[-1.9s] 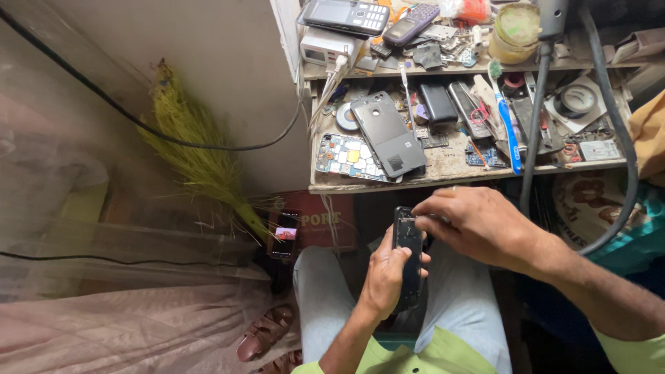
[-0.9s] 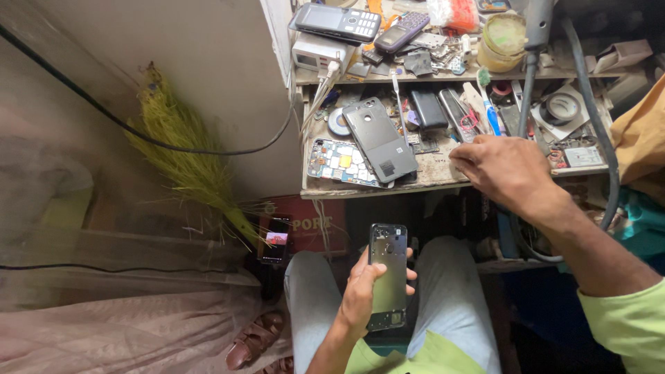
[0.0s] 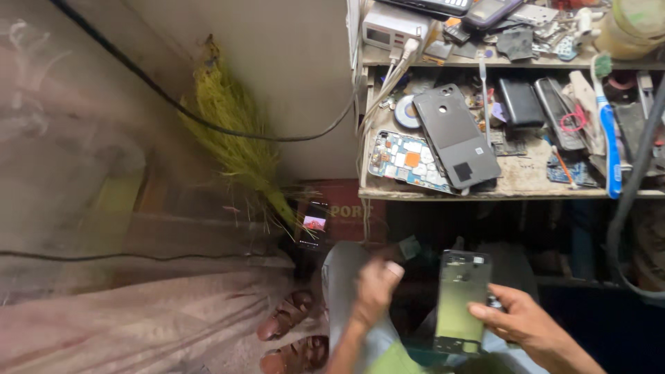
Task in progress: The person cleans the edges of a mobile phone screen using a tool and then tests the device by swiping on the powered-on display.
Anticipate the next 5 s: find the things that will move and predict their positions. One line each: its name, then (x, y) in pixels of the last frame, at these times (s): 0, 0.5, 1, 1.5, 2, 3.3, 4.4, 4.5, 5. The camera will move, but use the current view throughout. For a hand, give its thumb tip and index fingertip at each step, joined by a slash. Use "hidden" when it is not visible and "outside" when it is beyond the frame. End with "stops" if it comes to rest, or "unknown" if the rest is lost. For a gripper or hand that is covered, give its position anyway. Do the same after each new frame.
black smartphone with back cover removed: (461, 301) (542, 340) (555, 345) (500, 331) (412, 293) (405, 281) stops
small precision screwdriver: (496, 303) (579, 355) (593, 366) (537, 340) (451, 291) (416, 269) (413, 265) (418, 263) (412, 261)
left hand: (388, 267)/(387, 253) (331, 242)/(321, 234) (333, 250)/(321, 247) (321, 267)/(307, 261) (400, 281)/(424, 261) (407, 276)/(410, 257) (407, 272)/(411, 254) stops
right hand: (475, 307)/(464, 294) (551, 350)/(546, 334) (553, 353)/(552, 337) (511, 338)/(506, 327) (429, 296)/(425, 297) (409, 279)/(422, 273) (415, 278)/(412, 259) (416, 279)/(409, 251) (409, 274)/(406, 249)

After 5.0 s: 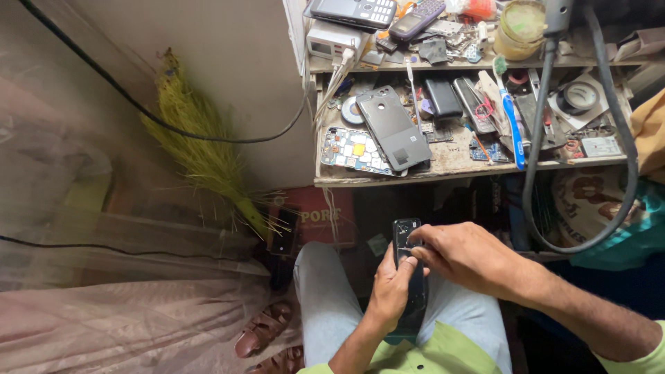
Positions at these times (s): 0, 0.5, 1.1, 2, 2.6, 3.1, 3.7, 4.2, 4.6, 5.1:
black smartphone with back cover removed: (410, 268) (411, 266) (409, 269) (402, 271) (404, 271) (404, 270) (401, 267) stops
small precision screwdriver: (421, 247) (424, 249) (459, 189) (475, 136) (430, 255) (421, 256) (417, 252) (407, 252) (418, 252) (422, 251)
left hand: (414, 256)/(418, 240) (414, 255)/(419, 240) (408, 258)/(417, 242) (399, 260)/(411, 243) (401, 261)/(410, 243) (403, 261)/(407, 241) (401, 260)/(399, 236) (398, 259)/(396, 236) (400, 256)/(396, 231) (402, 257)/(399, 230)
right hand: (418, 261)/(414, 235) (419, 258)/(416, 236) (462, 197)/(465, 185) (470, 147)/(467, 130) (418, 261)/(412, 247) (416, 262)/(414, 249) (413, 264)/(422, 252) (408, 260)/(419, 251) (411, 260)/(416, 245) (414, 259)/(413, 234)

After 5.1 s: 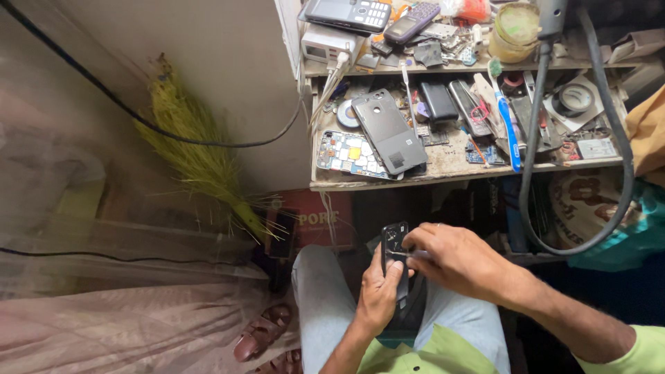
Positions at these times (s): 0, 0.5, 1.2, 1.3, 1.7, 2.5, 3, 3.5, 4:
small precision screwdriver: (418, 255) (409, 252) (479, 157) (480, 148) (465, 183) (433, 254) (416, 255) (418, 253) (412, 250)
right hand: (410, 262)/(409, 238) (407, 260)/(409, 244) (470, 164)/(468, 154) (468, 151)/(469, 143) (461, 144)/(465, 138) (423, 261)/(418, 245) (415, 262)/(428, 259) (412, 262)/(418, 248) (415, 263)/(410, 237)

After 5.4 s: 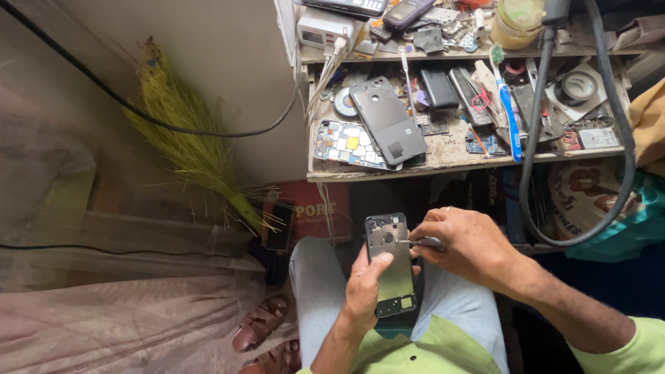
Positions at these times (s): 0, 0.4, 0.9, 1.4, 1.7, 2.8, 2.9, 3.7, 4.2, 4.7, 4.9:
small precision screwdriver: (426, 242) (426, 242) (426, 240) (486, 154) (479, 133) (429, 246) (429, 246) (406, 244) (407, 244) (405, 244) (414, 244)
right hand: (417, 253)/(413, 236) (416, 253)/(413, 237) (415, 251)/(413, 235) (468, 161)/(468, 148) (470, 142)/(469, 129) (424, 252)/(419, 238) (422, 252)/(418, 238) (413, 252)/(423, 247) (411, 253)/(421, 239) (410, 251)/(418, 242) (411, 253)/(415, 235)

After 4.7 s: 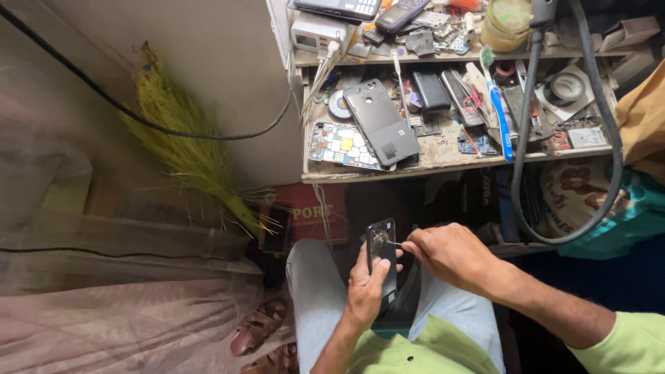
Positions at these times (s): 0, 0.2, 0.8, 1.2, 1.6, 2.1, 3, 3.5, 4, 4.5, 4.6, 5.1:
black smartphone with back cover removed: (382, 263) (382, 262) (381, 262) (382, 261) (382, 261) (374, 258) (375, 248) stops
small precision screwdriver: (401, 245) (410, 245) (412, 245) (414, 243) (428, 224) (420, 246) (404, 284) (400, 285) (399, 284) (383, 284) (389, 280) (389, 279)
left hand: (385, 260)/(385, 236) (385, 260)/(385, 236) (384, 259)/(385, 236) (384, 258)/(385, 236) (380, 253)/(385, 228) (372, 250)/(377, 226) (353, 235)/(385, 218) (355, 236)/(383, 219) (356, 235)/(378, 217) (367, 237)/(374, 216) (364, 236)/(374, 217) (365, 232)/(378, 220)
right hand: (407, 252)/(414, 243) (407, 254)/(411, 236) (406, 254)/(409, 230) (409, 251)/(411, 235) (425, 231)/(426, 215) (456, 136)/(456, 127) (393, 297)/(390, 277) (389, 295)/(389, 278) (388, 293)/(389, 279) (389, 296)/(394, 279) (390, 294)/(392, 275) (389, 292)/(391, 271)

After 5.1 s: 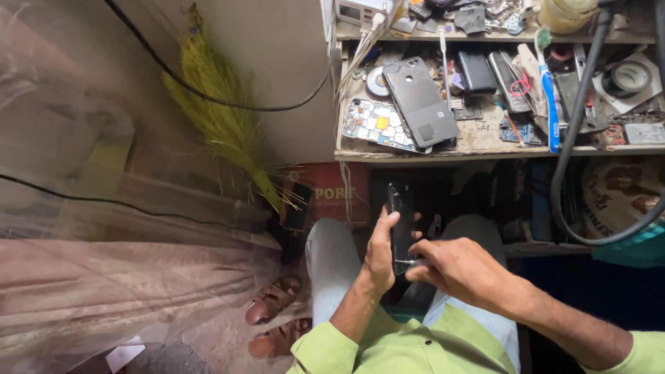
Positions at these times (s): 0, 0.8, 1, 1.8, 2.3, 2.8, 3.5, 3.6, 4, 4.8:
small precision screwdriver: (414, 262) (410, 260) (409, 259) (432, 257) (430, 262) (412, 259) (429, 256) (426, 254) (413, 264) (511, 133)
right hand: (412, 275)/(416, 255) (415, 274)/(415, 251) (414, 272)/(415, 248) (424, 267)/(423, 252) (418, 271)/(415, 253) (416, 268)/(418, 253) (418, 265)/(419, 250) (417, 265)/(415, 247) (407, 271)/(400, 254) (488, 141)/(499, 140)

